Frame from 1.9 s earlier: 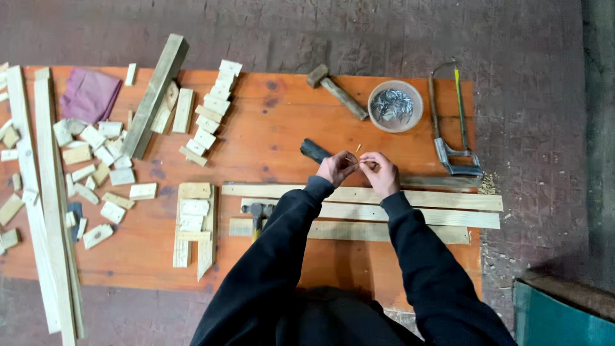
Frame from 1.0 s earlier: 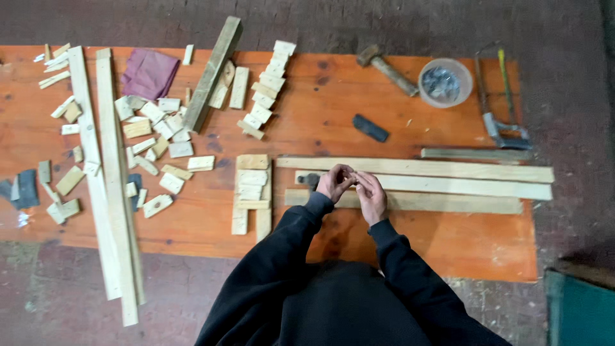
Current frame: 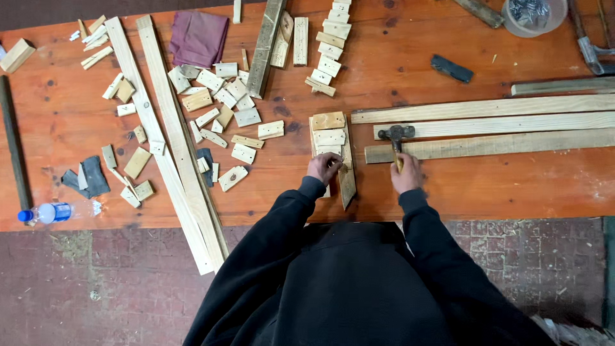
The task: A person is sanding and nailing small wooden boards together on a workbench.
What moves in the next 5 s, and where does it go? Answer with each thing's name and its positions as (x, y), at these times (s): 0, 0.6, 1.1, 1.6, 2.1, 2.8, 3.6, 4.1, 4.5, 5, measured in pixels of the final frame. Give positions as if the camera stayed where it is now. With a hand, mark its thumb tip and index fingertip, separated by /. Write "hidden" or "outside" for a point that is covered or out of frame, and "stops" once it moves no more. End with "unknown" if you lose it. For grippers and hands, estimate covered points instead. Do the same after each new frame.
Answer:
ball-peen hammer with yellow handle: (397, 144) (398, 144) (398, 143) (399, 144) (399, 142) (374, 165) (361, 168) (367, 164) (361, 165) (366, 162)
right hand: (392, 164)/(396, 157) (397, 168)/(405, 156) (396, 169)/(406, 157) (396, 168)/(406, 156) (398, 161)/(407, 154) (377, 169)/(383, 186) (363, 175)/(373, 188) (367, 171)/(376, 185) (362, 173)/(369, 185) (365, 169)/(372, 179)

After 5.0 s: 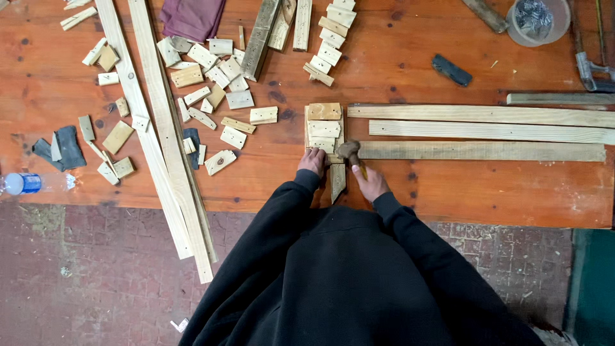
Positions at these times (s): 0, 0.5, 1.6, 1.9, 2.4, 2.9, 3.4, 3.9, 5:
ball-peen hammer with yellow handle: (354, 159) (351, 159) (370, 155) (395, 139) (397, 140) (395, 140) (394, 141) (399, 138) (399, 138)
left hand: (327, 162)/(323, 158) (327, 163)/(322, 160) (331, 164)/(321, 157) (337, 159)/(326, 158) (337, 157)/(330, 160) (338, 158)/(334, 157) (364, 155)/(364, 150) (433, 136)/(433, 132) (494, 74)/(493, 71)
right hand: (352, 166)/(358, 176) (350, 168)/(359, 180) (363, 166)/(374, 167) (396, 158)/(403, 150) (397, 155)/(407, 150) (393, 161)/(404, 151) (398, 162)/(403, 157) (459, 146)/(459, 147) (547, 46)/(549, 46)

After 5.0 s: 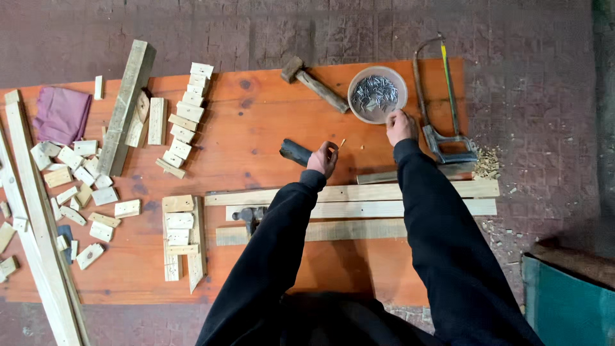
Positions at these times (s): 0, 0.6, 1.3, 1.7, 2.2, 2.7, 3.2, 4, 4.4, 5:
small metal nail: hidden hidden hidden hidden (357, 159) (326, 192) (263, 227) (168, 247) (172, 244) (174, 243)
left hand: (335, 152)/(336, 149) (348, 131)/(347, 140) (344, 134)/(343, 144) (345, 136)/(342, 144) (358, 166)/(359, 154) (330, 198)/(329, 186) (268, 229)/(263, 222) (171, 250)/(169, 248) (171, 244)/(173, 244) (174, 242)/(174, 242)
right hand: (387, 121)/(389, 119) (388, 96)/(390, 95) (384, 98)/(389, 98) (380, 112)/(381, 114) (358, 160)/(360, 159) (328, 199)/(329, 194) (264, 230)/(268, 227) (216, 247)/(223, 244) (234, 243)/(243, 241) (236, 241)/(242, 239)

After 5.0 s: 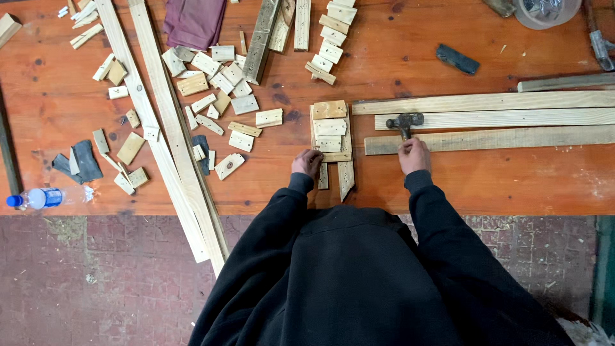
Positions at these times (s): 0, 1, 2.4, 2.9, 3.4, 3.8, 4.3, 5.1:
ball-peen hammer with yellow handle: (406, 133) (407, 130) (336, 158) (333, 159) (332, 158) (335, 154) (333, 156) (354, 148)
right hand: (400, 148)/(403, 148) (403, 141)/(416, 145) (341, 161)/(349, 180) (339, 162)/(345, 179) (339, 161)/(345, 180) (338, 162)/(345, 181) (336, 162)/(342, 181) (352, 159)/(359, 167)

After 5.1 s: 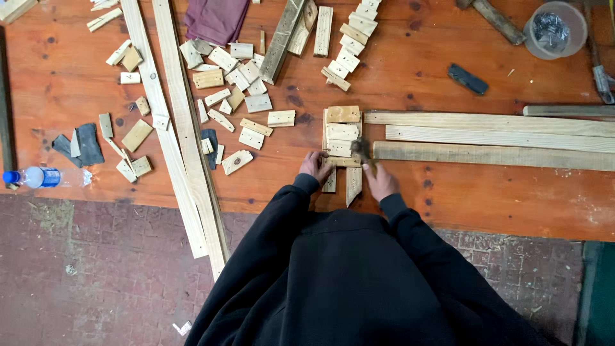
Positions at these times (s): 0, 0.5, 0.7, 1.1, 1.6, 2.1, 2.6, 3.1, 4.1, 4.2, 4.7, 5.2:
ball-peen hammer with yellow handle: (364, 156) (410, 146) (411, 146) (410, 147) (409, 147) (407, 152) stops
small pale tapered wood piece: (221, 120) (221, 120) (221, 120) (221, 120) (221, 120) (221, 120) (221, 120) (216, 120) (286, 155) (299, 162) (339, 177) (335, 176)
left hand: (335, 165)/(325, 156) (334, 159)/(327, 157) (334, 158)/(327, 156) (334, 160)/(327, 156) (329, 163)/(326, 156) (327, 167)/(321, 156) (268, 151)/(263, 146) (234, 131)/(222, 128) (273, 165)/(269, 158) (285, 172)/(282, 163) (326, 182)/(323, 174) (320, 179)/(320, 171)
right hand: (363, 166)/(369, 174) (409, 162)/(418, 159) (409, 161)/(419, 160) (407, 162)/(420, 159) (407, 168)/(418, 160) (370, 179)/(373, 176) (300, 171)/(302, 170) (264, 146)/(266, 145) (296, 145)/(296, 147) (306, 155)/(308, 156) (348, 180)/(352, 176) (349, 178)/(348, 178)

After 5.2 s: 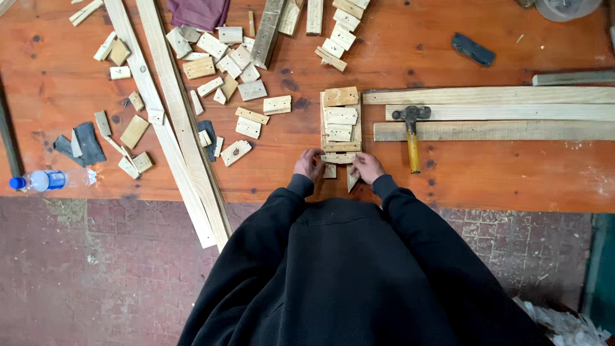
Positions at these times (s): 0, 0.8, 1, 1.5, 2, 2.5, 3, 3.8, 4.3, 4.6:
small pale tapered wood piece: (338, 158) (274, 149) stops
small tan wooden slat: (252, 115) (252, 115) (252, 115) (252, 115) (256, 114) (304, 134) (339, 156) stops
left hand: (323, 162)/(322, 154) (259, 154)/(256, 148) (250, 143)/(246, 140) (243, 115)/(238, 106) (242, 116)/(242, 108) (286, 137)/(287, 135) (322, 160)/(321, 157) (324, 157)/(324, 153) stops
right hand: (352, 159)/(351, 159) (284, 145)/(285, 146) (273, 132)/(275, 129) (264, 122)/(275, 116) (265, 120)/(273, 115) (320, 140)/(322, 131) (360, 155)/(358, 150) (364, 154)/(363, 151) (366, 155)/(365, 150) (368, 158)/(368, 152)

